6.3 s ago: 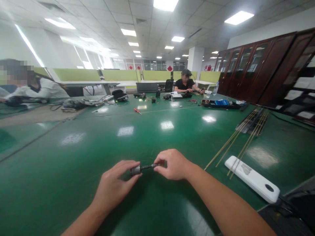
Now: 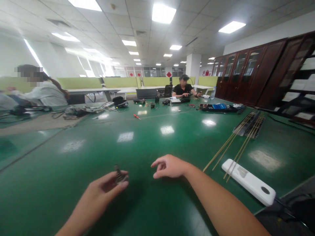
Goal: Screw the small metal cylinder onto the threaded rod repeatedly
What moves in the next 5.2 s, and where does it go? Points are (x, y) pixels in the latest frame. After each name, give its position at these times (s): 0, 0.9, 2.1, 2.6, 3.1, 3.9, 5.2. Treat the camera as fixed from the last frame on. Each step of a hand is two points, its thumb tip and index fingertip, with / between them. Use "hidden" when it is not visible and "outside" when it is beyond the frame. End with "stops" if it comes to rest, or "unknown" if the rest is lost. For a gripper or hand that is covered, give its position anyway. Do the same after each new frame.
small metal cylinder with threaded rod: (120, 176) (150, 173) stops
left hand: (134, 181)/(134, 174) (154, 178)/(154, 170) (153, 177)/(154, 170) (152, 177)/(154, 170) (152, 176)/(154, 169) (151, 176)/(153, 169) (150, 176)/(151, 168)
right hand: (154, 180)/(151, 168) (156, 174)/(154, 171) (157, 177)/(155, 175) (156, 177)/(155, 175) (155, 177)/(155, 175) stops

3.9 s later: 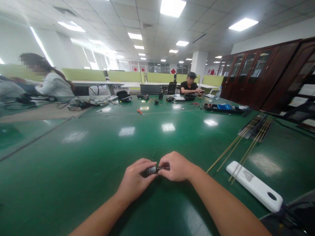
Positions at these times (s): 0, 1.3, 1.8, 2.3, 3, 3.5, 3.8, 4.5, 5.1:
small metal cylinder with threaded rod: (155, 170) (154, 169) (154, 168) (153, 167) stops
left hand: (156, 172)/(158, 165) (155, 172)/(156, 164) (154, 171)/(155, 163) (153, 169)/(153, 162) (152, 169)/(152, 161) stops
right hand: (160, 174)/(159, 172) (159, 172)/(158, 170) (159, 171)/(157, 168) (157, 169)/(155, 167) stops

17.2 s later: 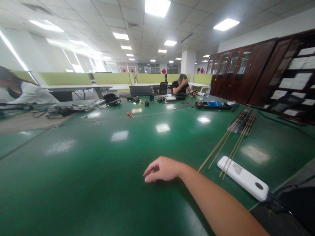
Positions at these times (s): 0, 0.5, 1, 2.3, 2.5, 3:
small metal cylinder with threaded rod: hidden hidden (108, 172) (142, 177) stops

